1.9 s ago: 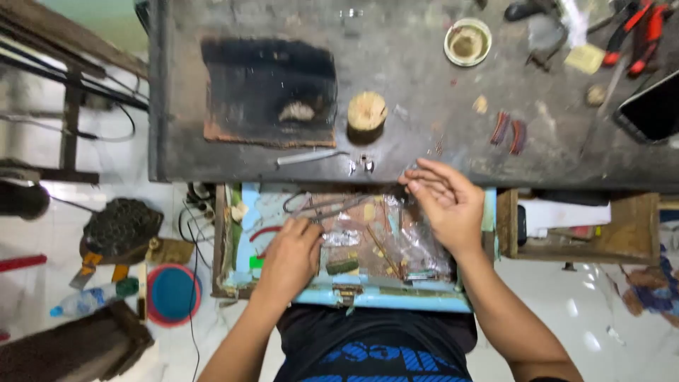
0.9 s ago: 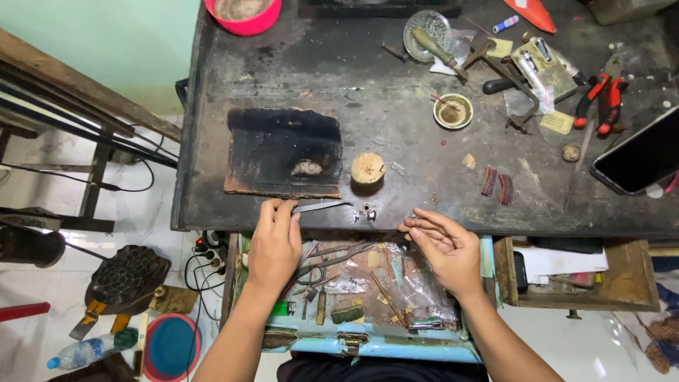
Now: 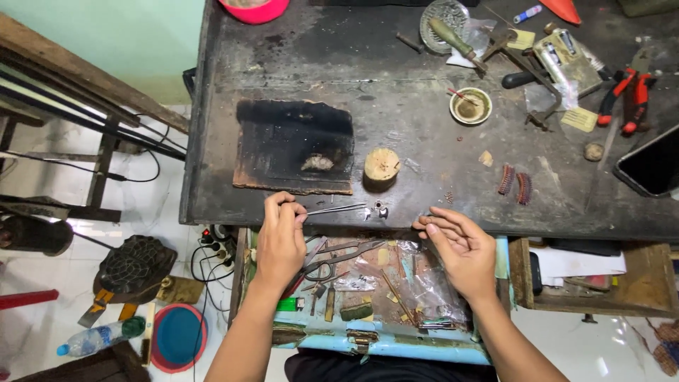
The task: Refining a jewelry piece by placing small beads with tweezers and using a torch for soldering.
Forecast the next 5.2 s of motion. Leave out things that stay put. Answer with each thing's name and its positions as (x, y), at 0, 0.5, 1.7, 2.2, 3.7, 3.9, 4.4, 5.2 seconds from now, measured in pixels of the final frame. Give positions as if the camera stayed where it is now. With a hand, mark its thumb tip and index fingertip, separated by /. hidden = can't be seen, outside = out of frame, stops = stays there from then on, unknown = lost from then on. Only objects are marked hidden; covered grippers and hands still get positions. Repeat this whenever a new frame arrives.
metal tweezers: (332, 209) (315, 224) (315, 229) (310, 229) (422, 234) (422, 233) (422, 230) (410, 222)
left hand: (299, 214)/(301, 217) (299, 229)/(295, 228) (339, 217)/(332, 220) (338, 217)/(332, 218) (441, 216)/(440, 218) (440, 216)/(439, 215) (438, 215)/(437, 213) (427, 207)/(426, 208)
right hand: (430, 227)/(433, 209) (427, 230)/(432, 211) (454, 223)/(462, 216) (446, 229)/(464, 216) (454, 223)/(457, 215) (454, 223)/(458, 213) (453, 223)/(458, 212) (461, 221)/(461, 211)

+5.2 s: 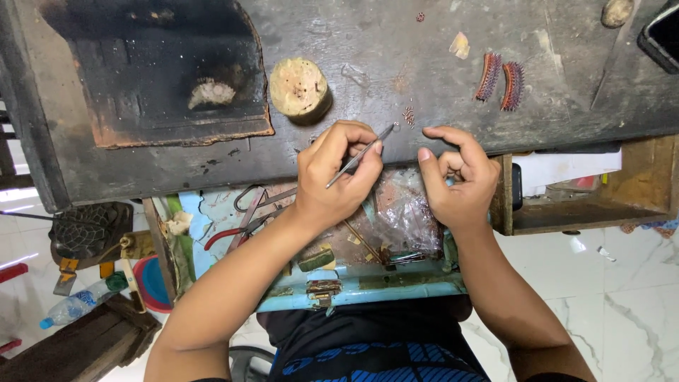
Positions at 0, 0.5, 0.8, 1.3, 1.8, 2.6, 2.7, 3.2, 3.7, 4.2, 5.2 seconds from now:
metal tweezers: (361, 155) (364, 153) (363, 155) (367, 157) (358, 158) (383, 161) (383, 162) (382, 162) (382, 161) (380, 161) (366, 164)
left hand: (374, 142)/(372, 143) (377, 140)/(375, 142) (377, 141)/(373, 143) (382, 144)/(380, 146) (370, 142)/(368, 146) (399, 150)/(399, 150) (399, 149)/(399, 149) (396, 150)/(398, 152) (397, 148)/(398, 148) (396, 150)/(393, 150) (382, 148)/(380, 150)

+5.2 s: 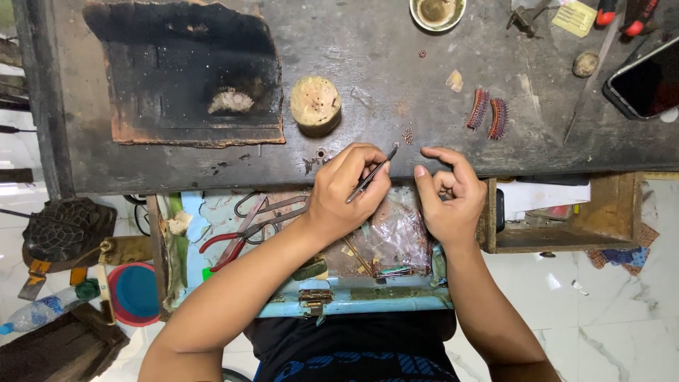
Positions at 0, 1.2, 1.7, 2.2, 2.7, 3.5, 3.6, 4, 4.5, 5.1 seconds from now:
metal tweezers: (371, 175) (378, 168) (378, 169) (370, 170) (372, 170) (377, 166) (378, 166) (379, 164) (378, 163) (375, 160)
left hand: (386, 162)/(384, 163) (392, 159)/(393, 157) (392, 160)/(392, 158) (383, 158)/(382, 157) (389, 159)/(385, 160) (391, 158)/(389, 155) (393, 157)/(392, 154) (394, 154)/(394, 152) (392, 154)/(391, 152) (388, 153)/(388, 149)

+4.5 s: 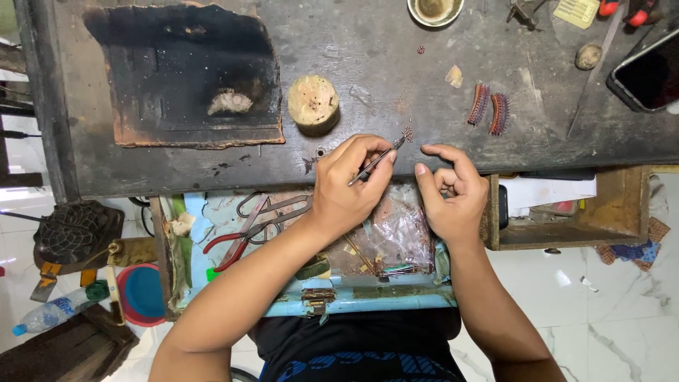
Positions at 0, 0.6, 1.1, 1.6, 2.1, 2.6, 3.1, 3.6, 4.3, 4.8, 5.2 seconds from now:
metal tweezers: (377, 161) (374, 158) (361, 174) (362, 175) (361, 172) (364, 164) (365, 164) (367, 171) (356, 163) stops
left hand: (391, 152)/(390, 149) (387, 151)/(386, 147) (383, 173)/(381, 169) (383, 174)/(383, 170) (381, 168)/(380, 168) (378, 152)/(376, 154) (380, 152)/(378, 154) (382, 157)/(382, 159) (370, 155)/(369, 153) stops
right hand: (422, 164)/(423, 150) (422, 164)/(422, 150) (410, 170)/(410, 163) (409, 171)/(413, 168) (408, 170)/(412, 165) (414, 167)/(414, 161) (414, 167)/(414, 160) (413, 167)/(415, 160) (528, 273)/(534, 264) (456, 275)/(471, 249) (451, 263)/(465, 234)

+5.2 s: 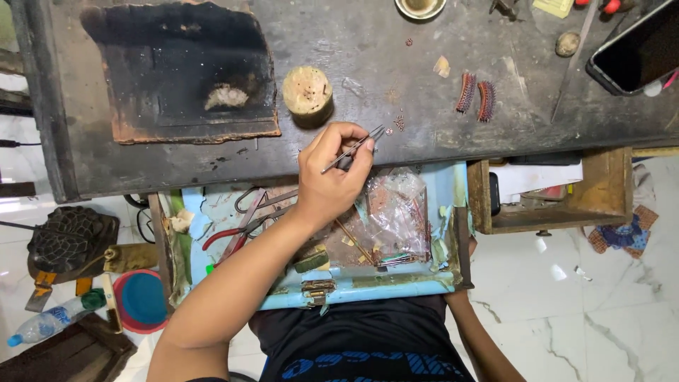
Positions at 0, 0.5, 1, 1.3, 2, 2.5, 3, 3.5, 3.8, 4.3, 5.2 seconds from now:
metal tweezers: (353, 150) (353, 149) (355, 148) (351, 146) (353, 151) (353, 146) (366, 138) (367, 137) (364, 136) (357, 140) (332, 140)
left hand: (369, 140)/(366, 138) (369, 141)/(366, 139) (370, 142)/(367, 140) (367, 143)/(365, 143) (370, 147)/(368, 147) (368, 140)/(369, 137) (379, 133)/(379, 128) (380, 133)/(379, 126) (378, 132)/(375, 127) (371, 133)/(369, 129) (353, 138)/(349, 136)
right hand: (446, 253)/(459, 225) (441, 255)/(453, 224) (466, 317)/(465, 336) (269, 359)/(270, 355) (264, 334)/(244, 334) (284, 366)/(265, 353) (321, 308)/(310, 290) (320, 302)/(305, 283) (319, 300)/(305, 280) (318, 299)/(304, 280) (310, 275)/(311, 257)

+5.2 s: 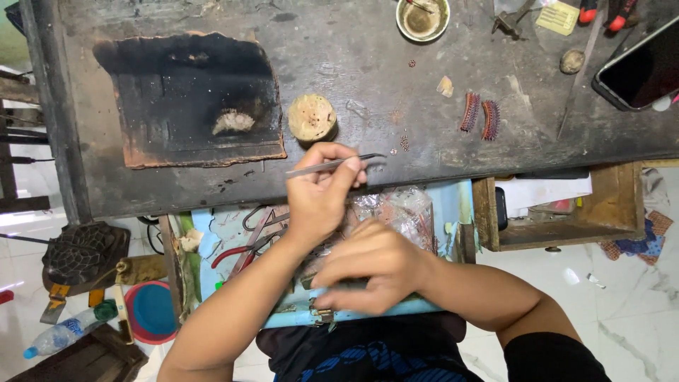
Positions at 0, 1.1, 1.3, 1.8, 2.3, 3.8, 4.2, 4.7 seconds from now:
metal tweezers: (335, 163) (318, 178) (317, 179) (316, 182) (316, 183) (370, 174) stops
left hand: (356, 161)/(353, 159) (337, 177)/(339, 171) (339, 177)/(338, 171) (338, 180)/(338, 174) (338, 181)/(337, 175) (383, 161)/(383, 162) stops
right hand: (315, 304)/(316, 285) (375, 180)/(413, 176) (378, 181)/(414, 171) (379, 182)/(422, 178) (379, 180)/(421, 177) (462, 135)/(470, 135) stops

